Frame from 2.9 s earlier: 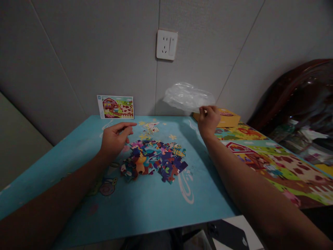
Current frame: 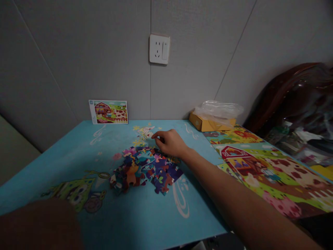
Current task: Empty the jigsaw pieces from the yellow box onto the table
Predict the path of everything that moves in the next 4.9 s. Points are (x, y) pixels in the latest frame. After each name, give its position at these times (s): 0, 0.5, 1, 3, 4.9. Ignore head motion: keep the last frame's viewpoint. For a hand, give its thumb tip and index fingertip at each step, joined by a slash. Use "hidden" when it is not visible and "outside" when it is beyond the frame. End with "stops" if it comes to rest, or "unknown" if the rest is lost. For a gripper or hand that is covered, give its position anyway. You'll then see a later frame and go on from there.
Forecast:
puzzle reference picture card: (109, 112) (109, 112) (109, 112) (125, 113) (111, 116)
right hand: (157, 140)/(151, 138) (156, 141)/(150, 140) (156, 141)/(150, 140) (157, 133)/(158, 128) (163, 129)/(160, 128)

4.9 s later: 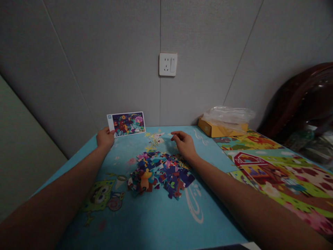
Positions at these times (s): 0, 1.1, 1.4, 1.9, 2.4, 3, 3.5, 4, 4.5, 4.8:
right hand: (174, 136)/(171, 134) (167, 145)/(164, 145) (150, 177)/(145, 155) (150, 167)/(149, 149) (160, 152)/(158, 145) (155, 156)/(151, 145) (164, 152)/(159, 143) (161, 153)/(156, 146) (160, 159)/(155, 148) (166, 152)/(159, 147)

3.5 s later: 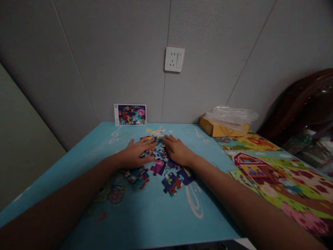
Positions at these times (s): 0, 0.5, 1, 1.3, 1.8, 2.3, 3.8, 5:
left hand: (154, 159)/(157, 144) (155, 157)/(156, 144) (154, 158)/(154, 150) (154, 156)/(151, 153) (154, 155)/(156, 144) (146, 142)/(145, 135) (153, 160)/(153, 146) (149, 148)/(147, 140)
right hand: (165, 148)/(160, 139) (162, 149)/(157, 142) (161, 154)/(156, 144) (168, 148)/(161, 143) (165, 152)/(158, 143) (165, 154)/(156, 145) (160, 156)/(153, 146) (169, 150)/(162, 143)

